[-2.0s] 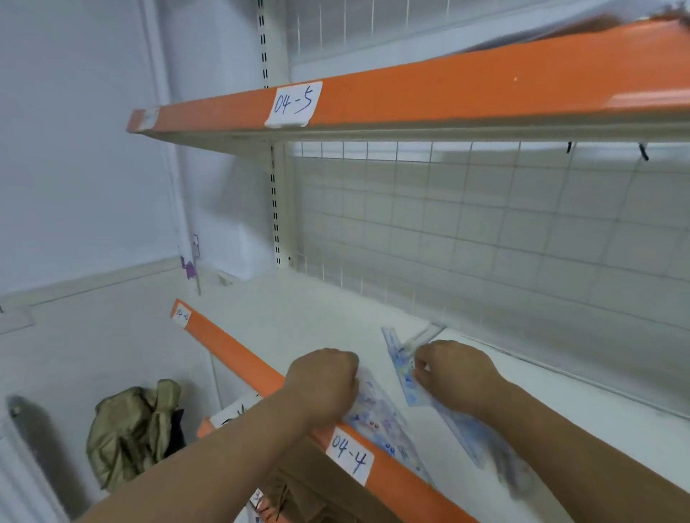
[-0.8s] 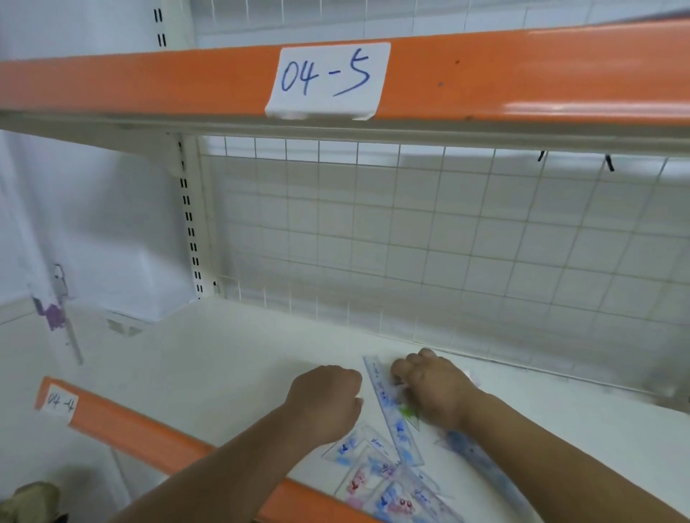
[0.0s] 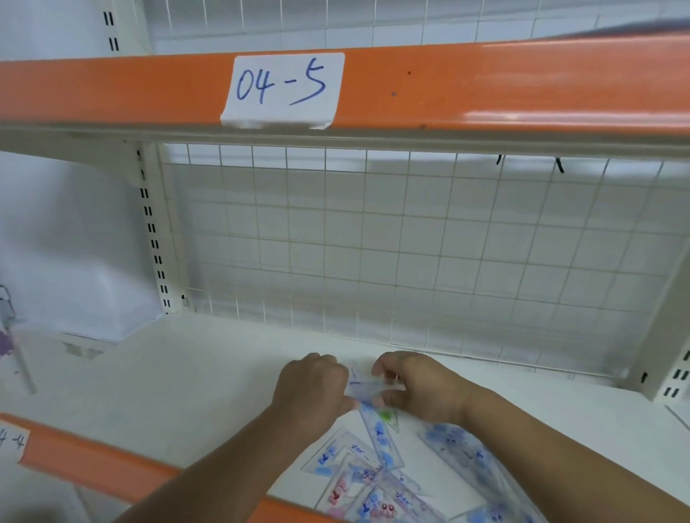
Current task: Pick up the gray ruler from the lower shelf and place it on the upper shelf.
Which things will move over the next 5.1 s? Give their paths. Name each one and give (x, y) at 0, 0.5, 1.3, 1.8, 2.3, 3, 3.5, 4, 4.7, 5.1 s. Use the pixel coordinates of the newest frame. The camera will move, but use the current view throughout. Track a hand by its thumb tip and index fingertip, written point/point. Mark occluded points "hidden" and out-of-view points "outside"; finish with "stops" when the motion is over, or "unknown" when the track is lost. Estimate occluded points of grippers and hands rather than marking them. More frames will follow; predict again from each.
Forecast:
translucent gray straight ruler: (373, 388) (370, 377) (389, 352) (385, 364) (376, 388) (427, 419) (637, 502) outside outside outside
left hand: (360, 389)/(339, 374) (341, 390)/(317, 377) (365, 392)/(339, 382) (371, 402)/(342, 354) (353, 394)/(341, 363) (405, 430)/(389, 400) (530, 474)/(519, 448) outside outside outside
right hand: (376, 393)/(369, 370) (402, 377)/(400, 338) (376, 380)/(367, 356) (375, 400)/(382, 393) (404, 392)/(389, 361) (470, 425)/(456, 389) outside/(681, 466) outside outside outside

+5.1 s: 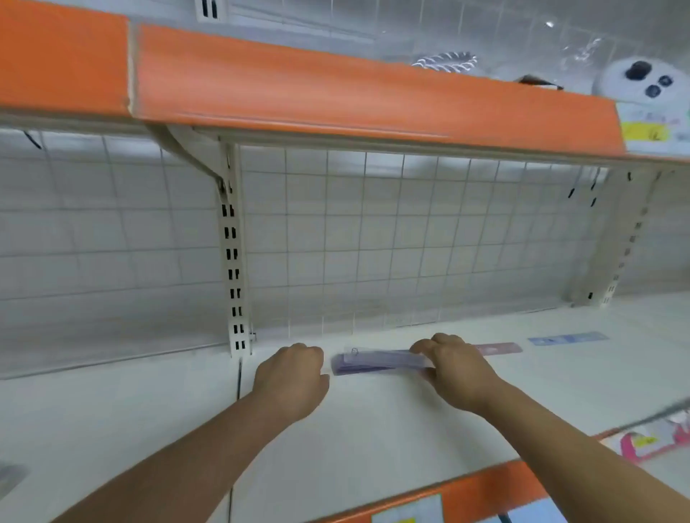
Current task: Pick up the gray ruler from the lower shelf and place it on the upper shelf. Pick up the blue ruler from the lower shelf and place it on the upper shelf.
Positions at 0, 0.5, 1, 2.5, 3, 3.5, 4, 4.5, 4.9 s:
translucent gray straight ruler: (388, 359) (366, 356) (370, 358) (376, 360) stops
left hand: (325, 365)/(319, 360) (303, 363)/(288, 361) (315, 373)/(300, 369) outside unknown
right hand: (420, 363)/(409, 346) (394, 350)/(385, 342) (397, 356)/(392, 351) (144, 494)/(138, 468) outside outside outside outside outside

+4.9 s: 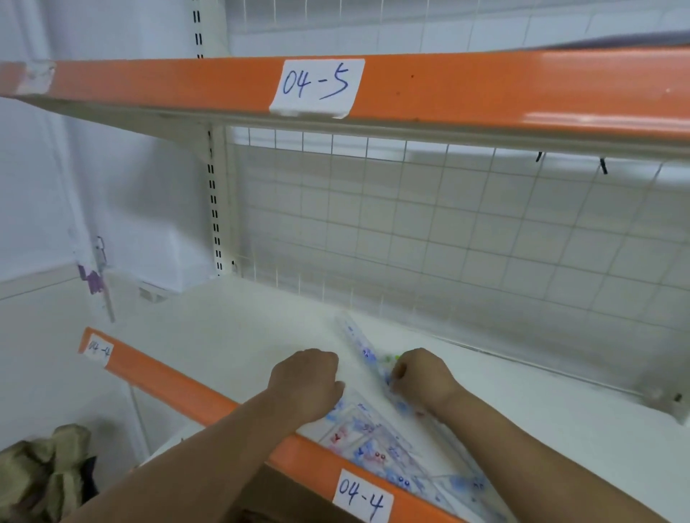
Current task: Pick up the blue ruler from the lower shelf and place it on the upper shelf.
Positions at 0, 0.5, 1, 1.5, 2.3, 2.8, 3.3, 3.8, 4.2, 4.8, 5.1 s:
blue patterned straight ruler: (373, 362) (392, 334) (372, 369) (407, 388) outside outside hidden outside outside outside outside
left hand: (343, 374)/(332, 366) (371, 378)/(359, 366) (321, 371)/(336, 358) (369, 385)/(372, 374) outside/(583, 488) outside outside outside outside outside outside
right hand: (396, 389)/(398, 394) (364, 379)/(371, 378) (399, 374)/(390, 346) (440, 394)/(432, 370) outside unknown

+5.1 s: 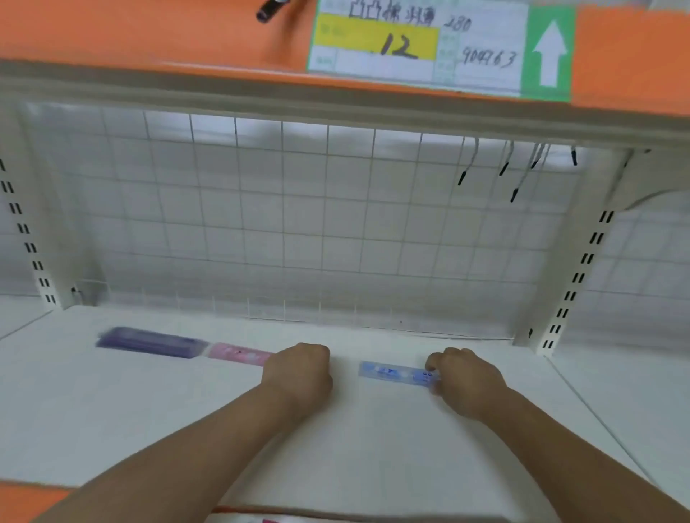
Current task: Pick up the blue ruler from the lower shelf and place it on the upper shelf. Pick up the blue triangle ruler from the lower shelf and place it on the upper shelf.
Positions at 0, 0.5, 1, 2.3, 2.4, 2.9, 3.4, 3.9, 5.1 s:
left hand: (317, 365)/(315, 367) (326, 368)/(324, 365) (286, 377)/(287, 373) outside outside outside outside outside outside
right hand: (434, 373)/(425, 363) (431, 373)/(423, 366) (436, 375)/(422, 371) outside outside outside outside outside outside

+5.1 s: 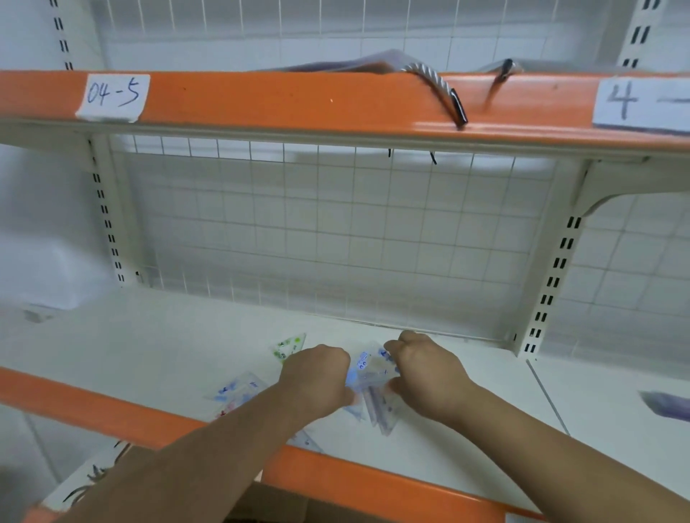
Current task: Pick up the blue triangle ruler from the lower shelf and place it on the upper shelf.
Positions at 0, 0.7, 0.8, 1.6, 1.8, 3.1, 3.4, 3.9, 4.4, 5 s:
blue patterned triangle ruler: (373, 369) (460, 417) (486, 426) outside outside outside outside outside outside outside
left hand: (357, 388)/(339, 376) (394, 400)/(397, 406) (426, 406)/(417, 409) outside outside outside outside outside outside outside
right hand: (394, 373)/(395, 365) (483, 426)/(485, 394) (509, 442)/(513, 408) outside outside outside outside outside outside outside

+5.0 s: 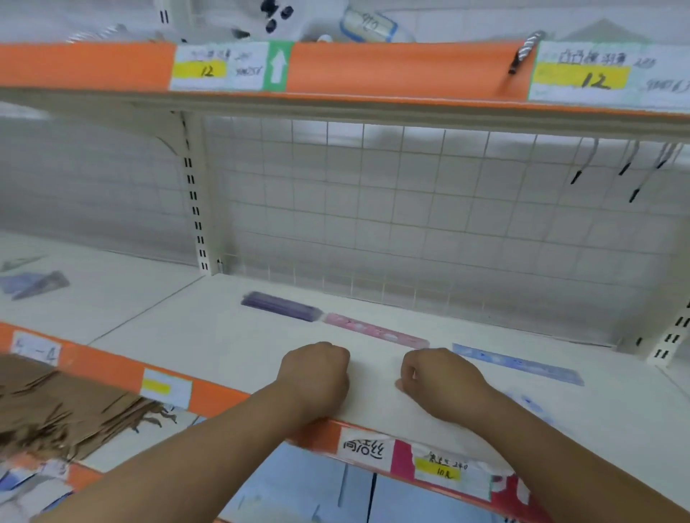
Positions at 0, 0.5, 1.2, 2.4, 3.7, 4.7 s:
blue patterned triangle ruler: (19, 284) (19, 284) (19, 284) (19, 284) (8, 273) (8, 273)
left hand: (338, 361)/(335, 364) (75, 359)/(69, 366) outside outside outside outside
right hand: (396, 374)/(409, 383) (139, 362)/(159, 368) outside outside/(24, 277) (21, 273)/(5, 273) (8, 276)/(20, 274)

